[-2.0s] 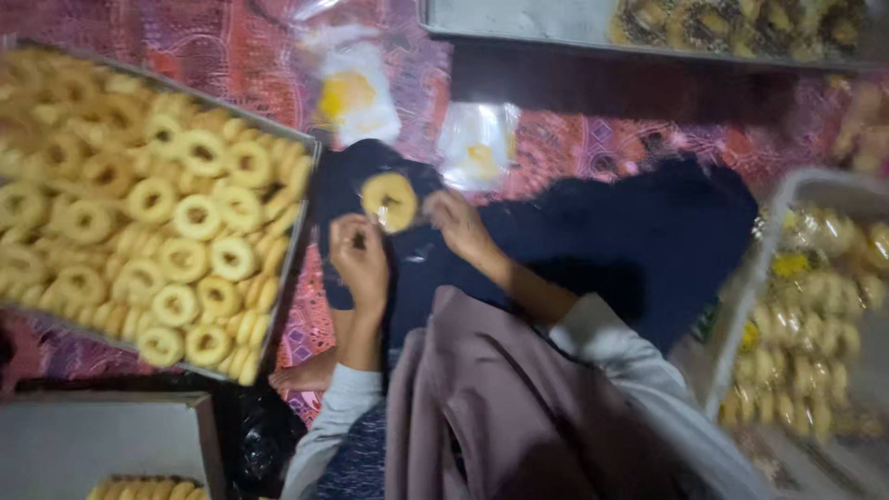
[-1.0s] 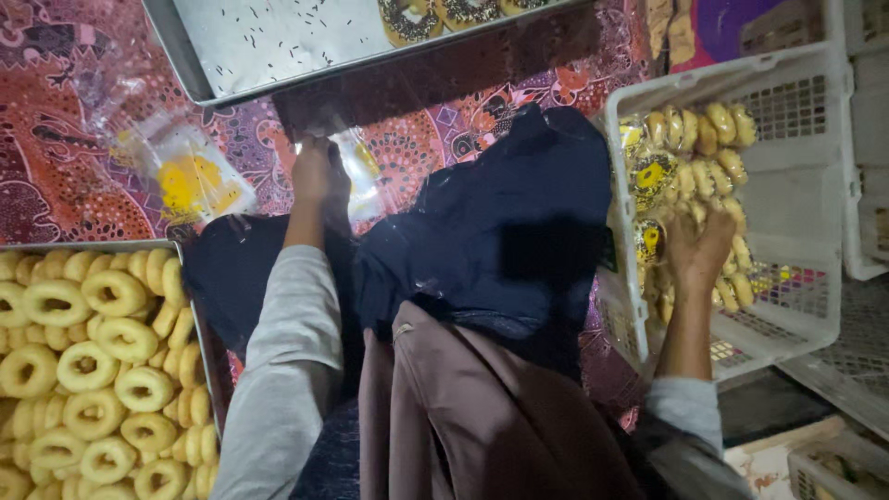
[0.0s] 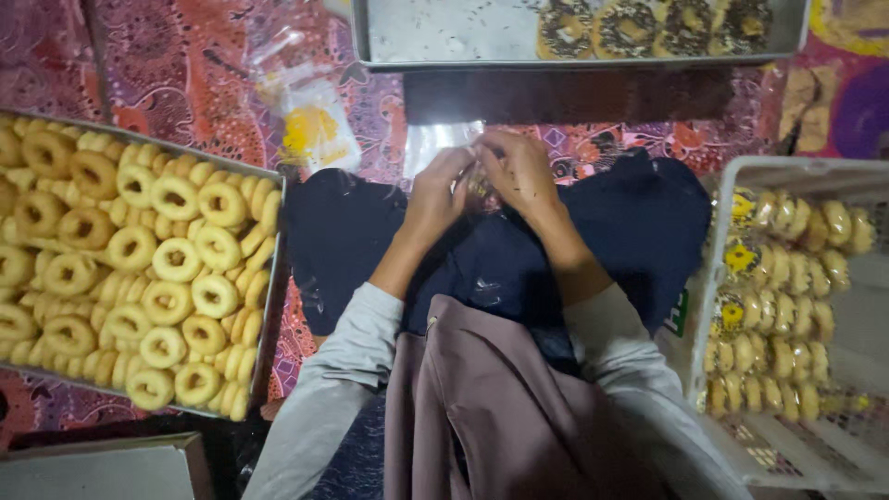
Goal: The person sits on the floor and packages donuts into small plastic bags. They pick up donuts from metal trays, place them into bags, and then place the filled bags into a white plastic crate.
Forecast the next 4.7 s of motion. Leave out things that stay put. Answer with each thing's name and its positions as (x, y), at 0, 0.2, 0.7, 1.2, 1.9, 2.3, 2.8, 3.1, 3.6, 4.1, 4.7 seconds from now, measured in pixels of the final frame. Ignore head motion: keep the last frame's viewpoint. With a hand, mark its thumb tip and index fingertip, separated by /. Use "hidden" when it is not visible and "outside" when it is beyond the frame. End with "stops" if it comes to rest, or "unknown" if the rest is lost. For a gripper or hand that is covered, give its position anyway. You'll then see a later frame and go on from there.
chocolate sprinkle donut: (625, 29) (625, 29) (625, 29) (606, 24) (416, 112) (364, 195) (328, 285) (335, 252) (374, 271) (366, 271) (507, 153)
clear plastic bag with yellow logo: (476, 183) (444, 156) (450, 101) (388, 104) (397, 97) (347, 186) (326, 279) (334, 245) (372, 266) (363, 264) (506, 152)
left hand: (471, 172)/(466, 148) (436, 146)/(411, 112) (447, 137)/(416, 98) (347, 93)/(378, 89) (375, 97)/(401, 62) (408, 224)/(384, 192) (322, 247)/(327, 236) (323, 254)/(325, 242) (326, 248)/(344, 240) (329, 267)/(338, 276) (441, 135)/(442, 113)
right hand: (479, 153)/(480, 138) (471, 147)/(466, 134) (470, 157)/(463, 127) (575, 41)/outside (431, 140)/(435, 87) (403, 194)/(389, 163) (329, 268)/(313, 253) (362, 199)/(350, 175) (381, 233)/(369, 230) (390, 240)/(398, 247) (519, 127)/(526, 120)

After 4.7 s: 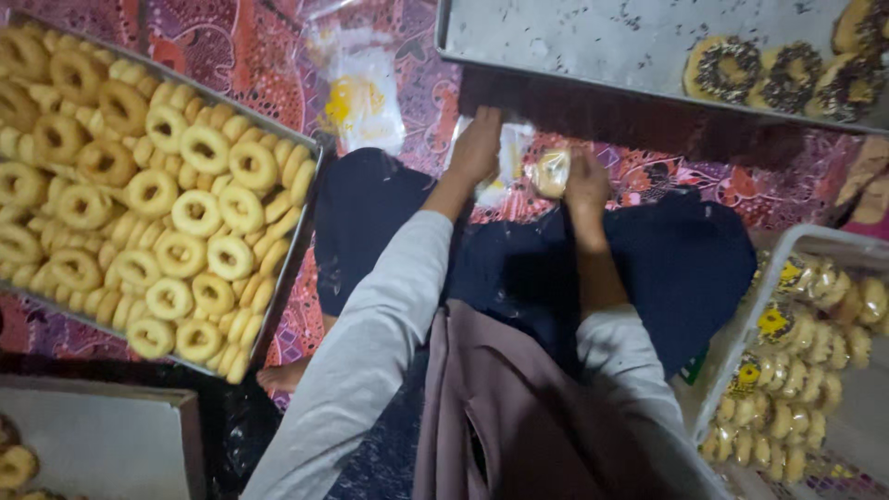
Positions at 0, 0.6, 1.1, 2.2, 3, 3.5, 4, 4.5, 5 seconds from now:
chocolate sprinkle donut: (864, 25) (864, 25) (864, 25) outside (455, 194) (456, 166) (457, 152) (446, 195) (366, 248)
clear plastic bag with yellow logo: (497, 160) (489, 160) (523, 159) (466, 66) (437, 166) (409, 231) (468, 148) (451, 174) (381, 225)
left hand: (489, 142)/(496, 120) (485, 144)/(489, 140) (502, 126)/(496, 104) (419, 54)/(452, 35) (472, 229)/(450, 193) (427, 256)/(390, 204) (466, 172)/(445, 141) (451, 230)/(427, 176) (355, 235)/(363, 228)
right hand: (571, 150)/(578, 144) (526, 132)/(543, 120) (543, 155)/(548, 129) (695, 77)/(724, 29) (469, 194)/(465, 144) (412, 202)/(408, 206) (461, 170)/(484, 126) (487, 166)/(454, 159) (417, 240)/(420, 190)

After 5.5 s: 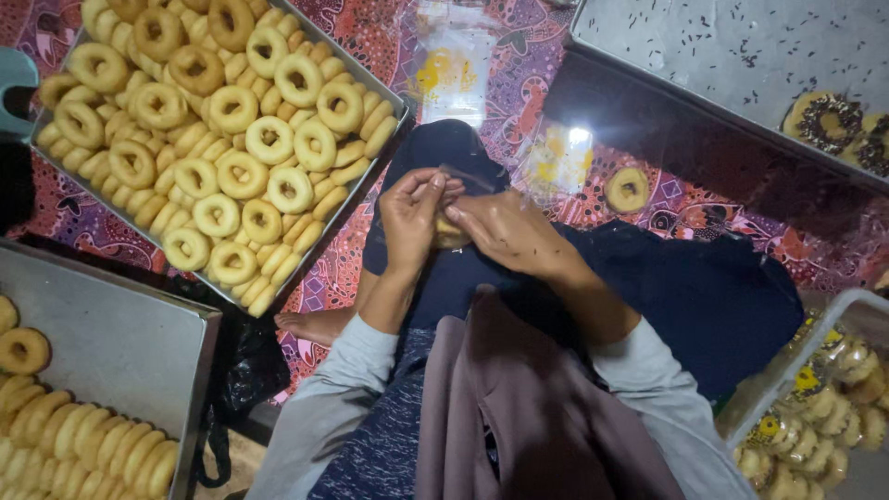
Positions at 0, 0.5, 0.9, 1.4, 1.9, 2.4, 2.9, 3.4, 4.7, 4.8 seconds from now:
chocolate sprinkle donut: (626, 190) (626, 190) (626, 190) (626, 190) (626, 190) (626, 190) (626, 190) (643, 178) (712, 470) (724, 472)
clear plastic bag with yellow logo: (626, 190) (626, 190) (626, 190) (626, 190) (626, 190) (626, 190) (626, 190) (643, 178) (712, 470) (724, 472)
chocolate sprinkle donut: (450, 225) (479, 213) (449, 197) (465, 279) (446, 248) (441, 178) (563, 175) (771, 230) (725, 488) (748, 486)
clear plastic bag with yellow logo: (456, 208) (479, 208) (449, 186) (468, 279) (446, 241) (441, 178) (563, 175) (771, 230) (725, 488) (748, 486)
left hand: (438, 180)/(446, 178) (451, 190)/(456, 180) (429, 194)/(419, 170) (467, 234)/(461, 228) (420, 215)/(430, 218) (407, 198)/(412, 210) (533, 186)/(529, 183) (644, 190)/(650, 165) (566, 130)/(564, 111) (559, 130)/(554, 112)
right hand: (461, 216)/(461, 212) (489, 160)/(484, 131) (473, 211)/(470, 182) (496, 201)/(489, 188) (472, 227)/(464, 217) (477, 197)/(482, 201) (567, 183)/(568, 167) (736, 243)/(752, 223) (730, 474)/(725, 474) (737, 463)/(742, 466)

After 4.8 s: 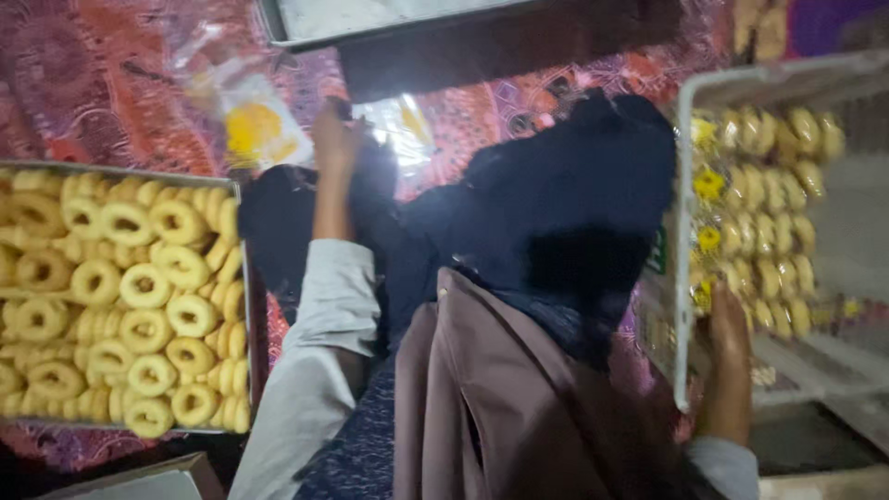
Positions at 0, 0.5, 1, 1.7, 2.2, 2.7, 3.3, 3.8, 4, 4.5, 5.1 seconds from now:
chocolate sprinkle donut: (708, 294) (687, 275) stops
clear plastic bag with yellow logo: (708, 294) (687, 275) stops
chocolate sprinkle donut: (725, 299) (705, 300) (705, 300) (705, 300) (705, 300) hidden hidden hidden hidden hidden hidden
clear plastic bag with yellow logo: (725, 299) (705, 300) (705, 300) (705, 300) (705, 300) hidden hidden hidden hidden hidden hidden
chocolate sprinkle donut: outside outside outside outside outside outside (271, 142) (273, 232) (274, 262) (286, 279) (277, 256)
clear plastic bag with yellow logo: (396, 135) (394, 135) (397, 127) (348, 135) (350, 96) (311, 95) (258, 126) (290, 194) (284, 242) (290, 265) (282, 245)
left hand: (363, 120)/(347, 109) (388, 105)/(382, 104) (372, 105)/(375, 101) (307, 125)/(301, 116) (340, 114)/(292, 88) (268, 84)/(285, 79) (231, 125)/(257, 85) (306, 227)/(290, 213) (248, 254)/(254, 246) (255, 249)/(254, 238) (247, 264)/(250, 247)
right hand: (714, 280)/(726, 275) (531, 138)/(543, 109) (415, 100)/(411, 100) (337, 120)/(329, 108) (380, 133)/(363, 118) outside (297, 172)/(274, 122) (301, 207)/(289, 184) (272, 232)/(270, 215) (256, 273)/(230, 269) (320, 162)/(296, 142)

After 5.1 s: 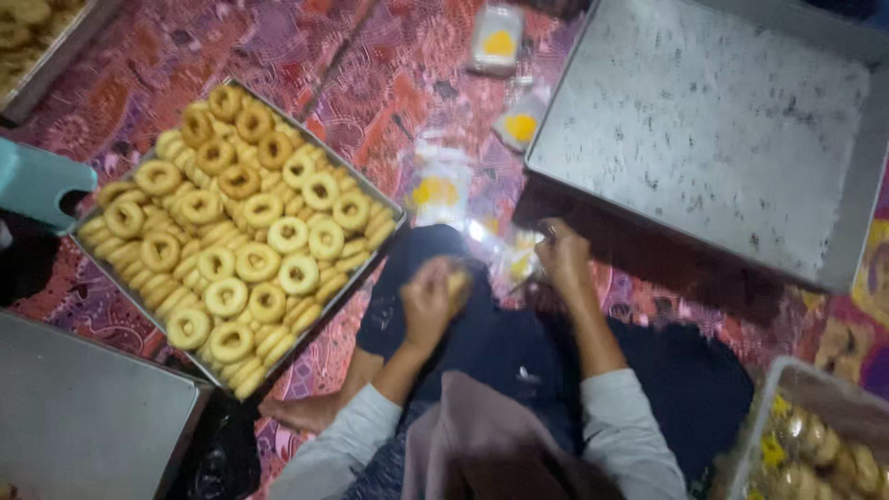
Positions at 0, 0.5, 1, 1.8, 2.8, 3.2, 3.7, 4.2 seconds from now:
chocolate sprinkle donut: (457, 283) (475, 299) (473, 253) (538, 262) (622, 276) stops
clear plastic bag with yellow logo: (457, 281) (475, 293) (473, 252) (538, 262) (622, 276) stops
left hand: (441, 272)/(449, 265) (451, 278)/(464, 278) (446, 256)/(450, 257) (435, 284)/(431, 282) (200, 121)/(221, 123) (469, 127)/(458, 78) (537, 234)/(533, 215) (548, 226)/(543, 225)
right hand: (526, 253)/(522, 232) (489, 291)/(479, 278) (506, 251)/(504, 253) (543, 252)/(553, 241) (677, 255)/(690, 247) (723, 282)/(722, 280) (587, 295)/(593, 263) (587, 248)/(600, 231)

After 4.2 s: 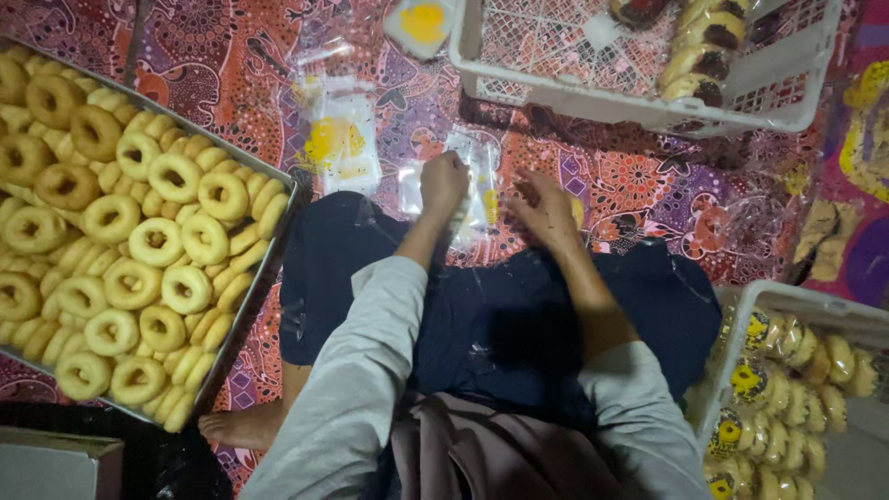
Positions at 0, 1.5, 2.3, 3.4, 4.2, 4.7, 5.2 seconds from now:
clear plastic bag with yellow logo: (472, 192) (472, 193) (467, 186) (457, 263) (511, 302) (590, 274) (490, 218)
left hand: (468, 171)/(462, 170) (448, 174)/(448, 164) (464, 187)/(467, 184) (436, 258)/(435, 252) (491, 255)/(495, 245) (527, 267)/(520, 236) (454, 207)/(456, 204)
right hand: (508, 200)/(521, 173) (587, 177)/(585, 172) (535, 218)/(528, 214) (478, 266)/(471, 254) (537, 270)/(535, 260) (670, 246)/(688, 218) (614, 308)/(607, 303)

